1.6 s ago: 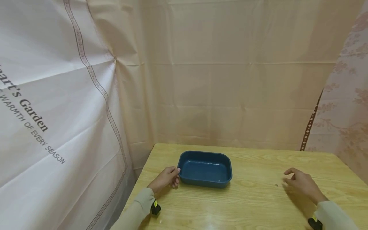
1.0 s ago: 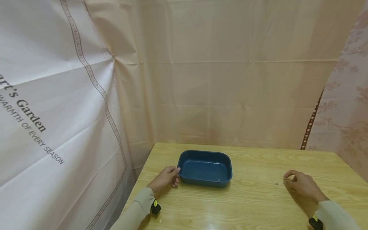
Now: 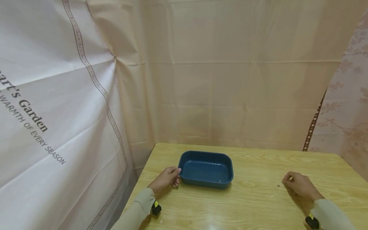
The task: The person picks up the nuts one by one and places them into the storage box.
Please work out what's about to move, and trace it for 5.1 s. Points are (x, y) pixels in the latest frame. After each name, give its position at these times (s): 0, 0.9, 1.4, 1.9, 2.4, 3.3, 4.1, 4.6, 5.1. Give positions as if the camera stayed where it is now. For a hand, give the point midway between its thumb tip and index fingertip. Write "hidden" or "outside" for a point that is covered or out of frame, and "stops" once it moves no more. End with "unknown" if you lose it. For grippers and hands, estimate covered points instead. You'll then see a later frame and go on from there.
small metal nut: (285, 185) (285, 184) (284, 184) (283, 183) (282, 181) (275, 176) (268, 173) (262, 170) (257, 168)
right hand: (283, 181) (290, 186) (286, 186) (285, 183) (283, 181) (275, 177) (268, 174) (263, 171) (257, 169)

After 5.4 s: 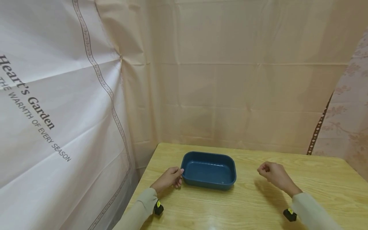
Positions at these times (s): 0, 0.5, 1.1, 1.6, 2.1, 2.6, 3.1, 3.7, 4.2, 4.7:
small metal nut: (258, 170) (254, 169) (248, 168) (241, 167) (235, 167) (229, 166) (224, 166) (216, 169) (211, 172) (208, 174)
right hand: (258, 171) (255, 170) (248, 169) (242, 168) (236, 168) (231, 167) (224, 168) (217, 170) (212, 172) (209, 175)

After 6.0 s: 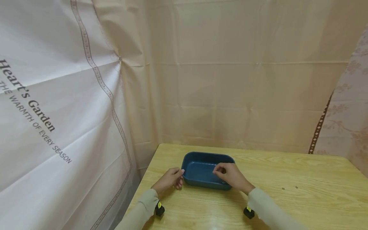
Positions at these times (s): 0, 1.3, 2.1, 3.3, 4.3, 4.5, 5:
right hand: (214, 173) (271, 175) (298, 184) (296, 189) (299, 193) (296, 191) (291, 184)

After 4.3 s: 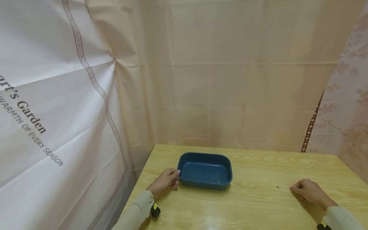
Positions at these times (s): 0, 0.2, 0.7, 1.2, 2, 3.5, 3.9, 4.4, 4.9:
small metal nut: (290, 188) (289, 189) (285, 182) (280, 178) (276, 175) (258, 168) (254, 167) (249, 166) (244, 165)
right hand: (293, 191) (290, 189) (285, 182) (281, 179) (276, 176) (258, 169) (254, 168) (249, 166) (244, 165)

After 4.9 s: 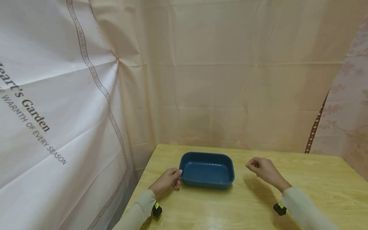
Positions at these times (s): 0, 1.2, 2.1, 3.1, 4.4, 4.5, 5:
small metal nut: (247, 165) (232, 166) (222, 168) (217, 172) hidden hidden hidden
right hand: (247, 166) (233, 166) (223, 169) (217, 173) (223, 173) (226, 173) (241, 175)

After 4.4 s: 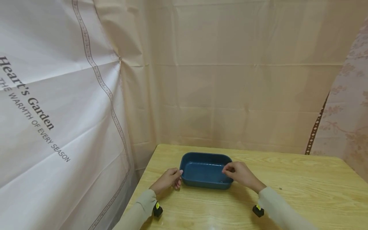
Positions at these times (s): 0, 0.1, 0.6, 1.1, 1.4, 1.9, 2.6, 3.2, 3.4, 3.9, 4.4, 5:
right hand: (224, 173) (226, 173) (242, 175) (263, 182) (271, 185) (278, 190) (281, 190) (281, 189) (280, 188) (282, 192) (282, 192) (282, 189)

